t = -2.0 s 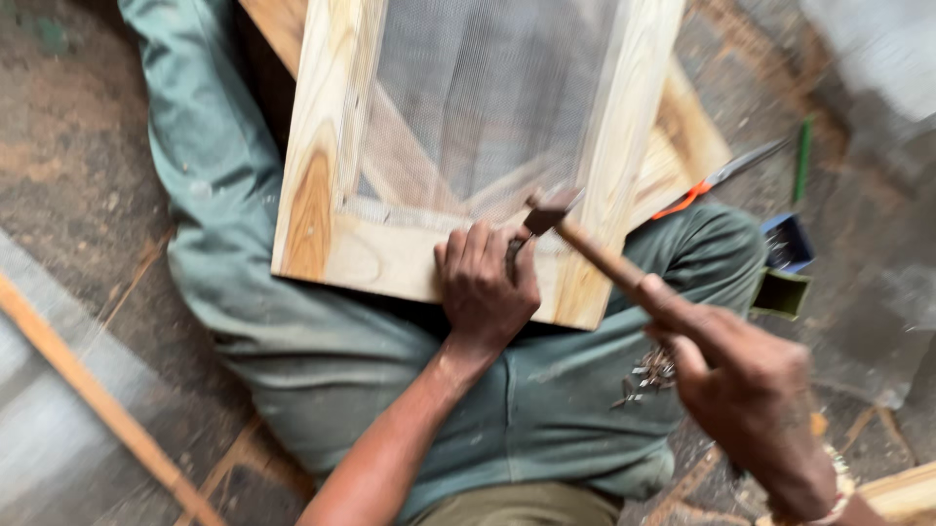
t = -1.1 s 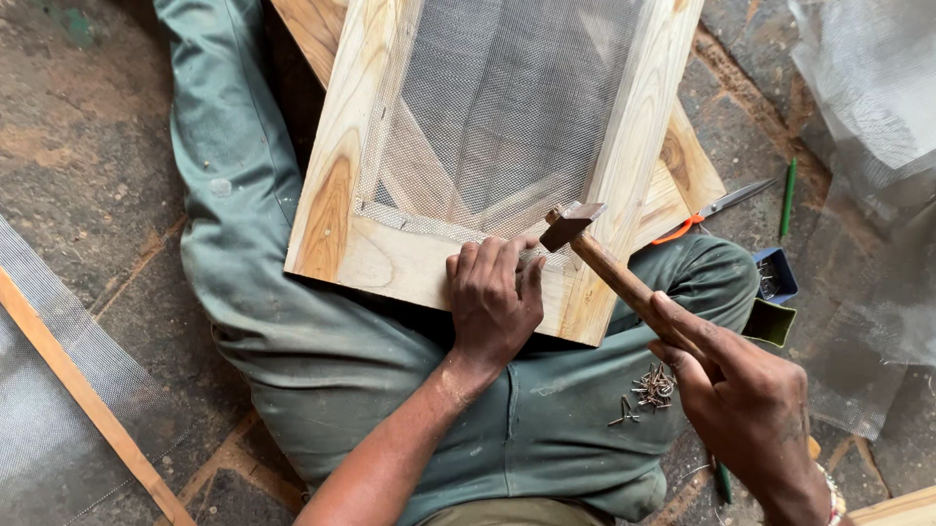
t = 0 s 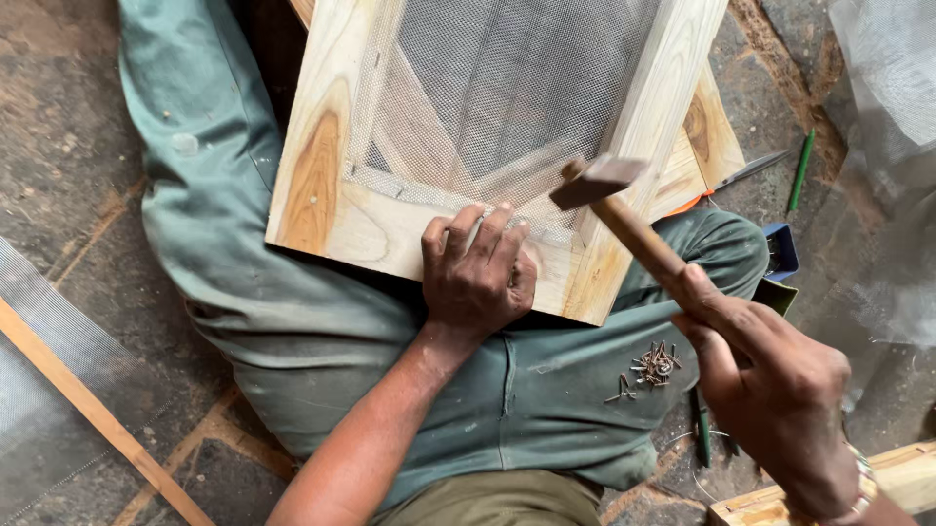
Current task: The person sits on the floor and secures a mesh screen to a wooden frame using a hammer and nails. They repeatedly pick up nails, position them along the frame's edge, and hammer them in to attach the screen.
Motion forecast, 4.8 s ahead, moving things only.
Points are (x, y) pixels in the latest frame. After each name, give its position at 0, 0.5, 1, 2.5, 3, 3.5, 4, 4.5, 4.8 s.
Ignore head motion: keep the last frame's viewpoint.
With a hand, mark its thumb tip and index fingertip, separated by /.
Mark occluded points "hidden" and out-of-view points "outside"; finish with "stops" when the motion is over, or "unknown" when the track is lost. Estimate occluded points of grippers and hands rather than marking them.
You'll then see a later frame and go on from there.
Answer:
hammer with wooden handle: (646, 245) (635, 248) (632, 242) (626, 281) (607, 283) (501, 445) (514, 470) stops
wooden frame with mesh screen: (500, 96) (502, 106) (497, 113) (493, 118) (498, 110) (513, 100) (561, 54) (567, 77) (534, 78)
left hand: (515, 252)/(520, 224) (514, 250)/(518, 225) (510, 250)/(515, 227) (505, 246)/(510, 226) (503, 244)/(509, 219) (385, 294)/(335, 258) (323, 178)/(300, 138) (421, 244)/(337, 184) (312, 187)/(259, 105)
right hand: (686, 314)/(698, 265) (713, 313)/(686, 264) (731, 293)/(694, 262) (662, 327)/(665, 301) (647, 343)/(640, 313) (553, 496)/(544, 450) (606, 355)/(616, 309) (770, 20)/(795, 7) (725, 120)/(769, 111)

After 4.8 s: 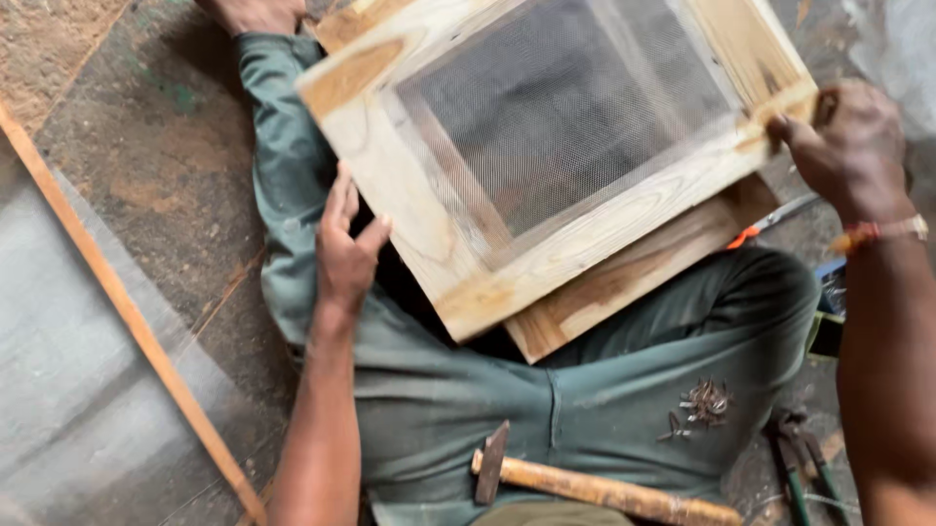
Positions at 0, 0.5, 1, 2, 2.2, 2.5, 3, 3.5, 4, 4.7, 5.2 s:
hammer with wooden handle: (578, 485) (578, 485) (578, 485) (578, 485) (578, 485) (578, 485) (576, 494) (585, 483) (591, 255) (580, 247) (602, 275)
wooden frame with mesh screen: (563, 117) (570, 164) (552, 161) (568, 184) stops
small metal nail: hidden hidden (747, 395) (590, 384) (554, 323) (508, 245) (506, 246) (506, 244) (508, 241) (503, 243) (511, 244)
left hand: (383, 221)/(347, 164) (383, 204)/(370, 183) (519, 285)/(493, 261) (580, 390)/(585, 379) (514, 298)/(513, 291) (506, 247)/(499, 243) (501, 249)/(498, 246) (499, 250)/(493, 253) (503, 250)/(493, 250) (500, 249)/(491, 252) (504, 254)/(501, 246)
right hand: (774, 130)/(824, 116) (766, 338)/(776, 327) (752, 414)/(755, 401) (589, 397)/(598, 385) (551, 359)/(560, 336) (511, 392)/(517, 364) (527, 478)/(549, 459) (572, 476)/(578, 444) (582, 258)/(587, 220) (566, 242)/(559, 220) (598, 277)/(597, 245)

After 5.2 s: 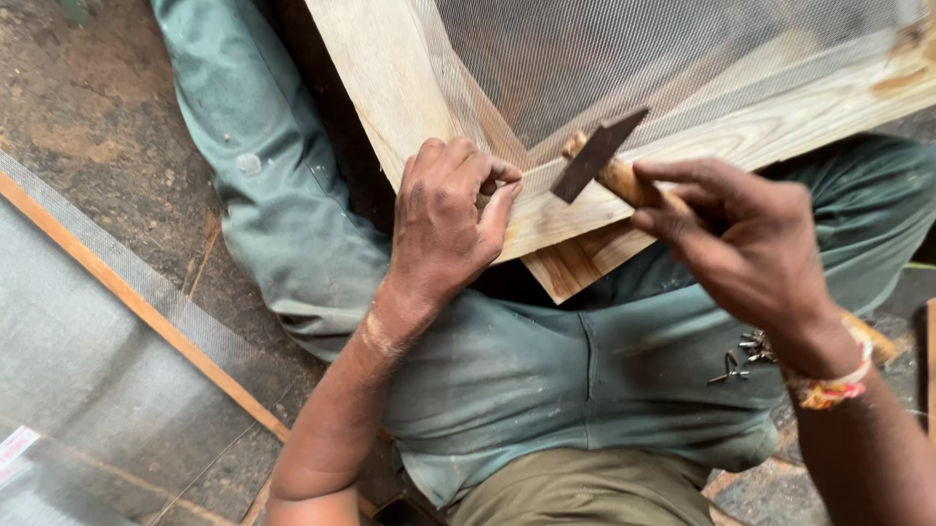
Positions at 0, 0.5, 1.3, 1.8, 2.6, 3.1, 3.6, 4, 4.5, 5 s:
hammer with wooden handle: (643, 193) (655, 219) (616, 225) (618, 229) (600, 224) (616, 225) (657, 219) (620, 242) (642, 250) (635, 257)
wooden frame with mesh screen: (614, 66) (614, 66) (614, 66) (614, 66) (638, 2) (637, 1) outside outside outside outside
left hand: (512, 188)/(508, 178) (525, 185)/(521, 174) (521, 180)/(521, 173) (522, 181)/(522, 167) (508, 152)/(377, 72) (510, 150)/(382, 72) (523, 172)/(523, 142) (519, 134)/(511, 123) (543, 141)/(537, 132) (520, 161)/(533, 145)
right hand: (644, 215)/(645, 167) (634, 233)/(649, 179) (610, 235)/(605, 196) (614, 231)/(620, 192) (617, 285)/(632, 223) (622, 288)/(645, 232) (671, 267)/(675, 208) (624, 279)/(623, 227) (644, 289)/(642, 233) (637, 293)/(635, 239)

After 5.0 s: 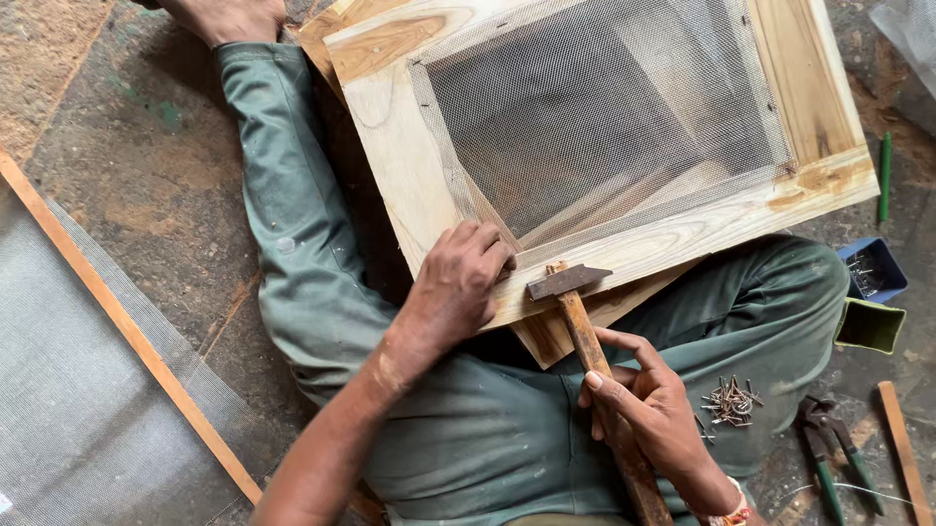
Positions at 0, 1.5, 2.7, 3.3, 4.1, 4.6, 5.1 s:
hammer with wooden handle: (588, 346) (592, 306) (576, 302) (576, 314) (556, 317) (568, 320) (567, 314)
wooden frame with mesh screen: (600, 120) (573, 140) (570, 139) (571, 139) (573, 137) (567, 143) (569, 145)
left hand: (493, 268)/(502, 257) (484, 277)/(486, 267) (448, 246)/(443, 212) (449, 246)/(442, 213) (447, 244)/(445, 211) stops
right hand: (594, 378)/(591, 333) (595, 353)/(602, 290) (580, 333)/(567, 294) (576, 341)/(561, 314) (574, 357)/(554, 316) (573, 356)/(564, 318) (570, 346)/(554, 308)

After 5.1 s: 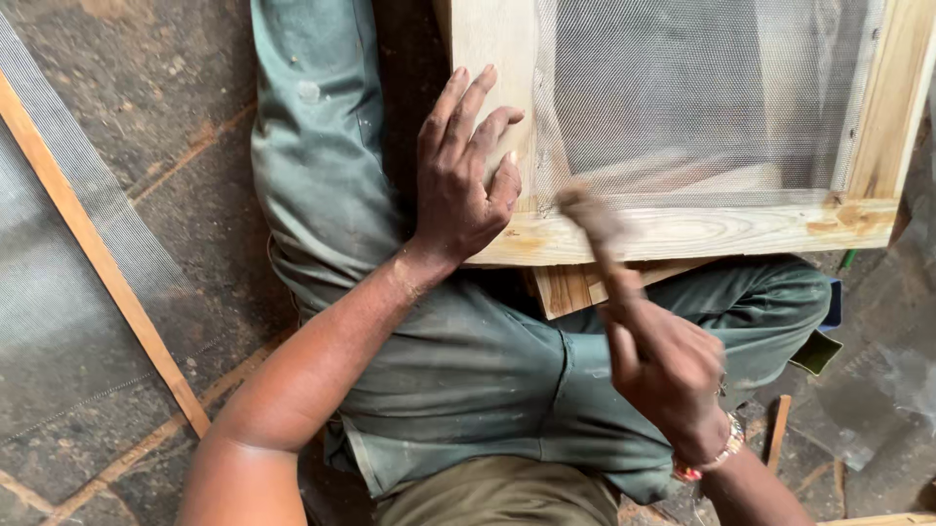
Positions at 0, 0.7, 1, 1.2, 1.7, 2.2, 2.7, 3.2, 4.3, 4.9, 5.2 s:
hammer with wooden handle: (611, 275) (571, 369) (559, 391) (567, 411) (579, 446) (609, 426) stops
wooden frame with mesh screen: (690, 88) (694, 94) (713, 109) (699, 113) (692, 134) (626, 124) (629, 121) (623, 120) (703, 122) stops
small metal nail: hidden hidden hidden hidden hidden hidden (672, 402) hidden (687, 375) (617, 179) (630, 172)
left hand: (505, 163)/(514, 123) (547, 218)/(543, 202) (551, 219)/(549, 200) (547, 216)/(541, 204) (545, 219)/(543, 207) (536, 203)/(537, 196) (541, 200)/(542, 196) (541, 198)/(539, 194) (696, 380)/(695, 366) (618, 179)/(615, 169) (626, 174)/(622, 166)
right hand: (605, 308)/(616, 266) (573, 414)/(578, 358) (561, 429)/(555, 369) (573, 451)/(558, 392) (583, 478)/(568, 426) (712, 416)/(720, 399) (675, 418)/(685, 407) (672, 389)/(698, 385) (677, 380)/(659, 369) (670, 221)/(686, 192) (663, 198)/(660, 170)

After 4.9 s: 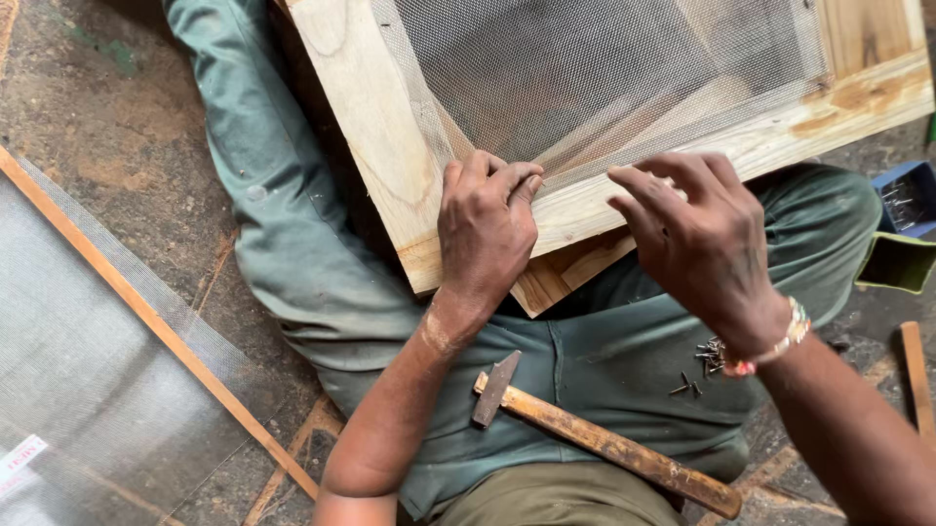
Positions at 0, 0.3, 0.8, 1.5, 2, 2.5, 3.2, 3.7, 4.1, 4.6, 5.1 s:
hammer with wooden handle: (588, 435) (588, 435) (588, 435) (588, 435) (534, 404) (536, 406) (536, 407) (537, 404) (541, 406) (687, 152) (613, 76)
small metal nail: (538, 177) (545, 166) (543, 165) (543, 169) (546, 167) (557, 167) (555, 167) (557, 169) (553, 170) (549, 162) (540, 154)
left hand: (535, 177)/(534, 167) (540, 170)/(535, 163) (540, 167)/(536, 164) (540, 170)/(536, 167) (543, 167)/(537, 177) (549, 168)/(548, 171) (542, 170)/(543, 182) (550, 168)/(547, 174) (550, 172)/(546, 172) (544, 165)/(524, 172) (534, 165)/(518, 179)
right hand: (610, 201)/(613, 167) (607, 175)/(587, 150) (605, 191)/(599, 172) (551, 414)/(554, 379) (536, 436)/(548, 412) (537, 434)/(549, 412) (537, 432)/(550, 413) (538, 430)/(552, 412) (542, 425)/(551, 404) (688, 187)/(694, 133) (614, 108)/(594, 81)

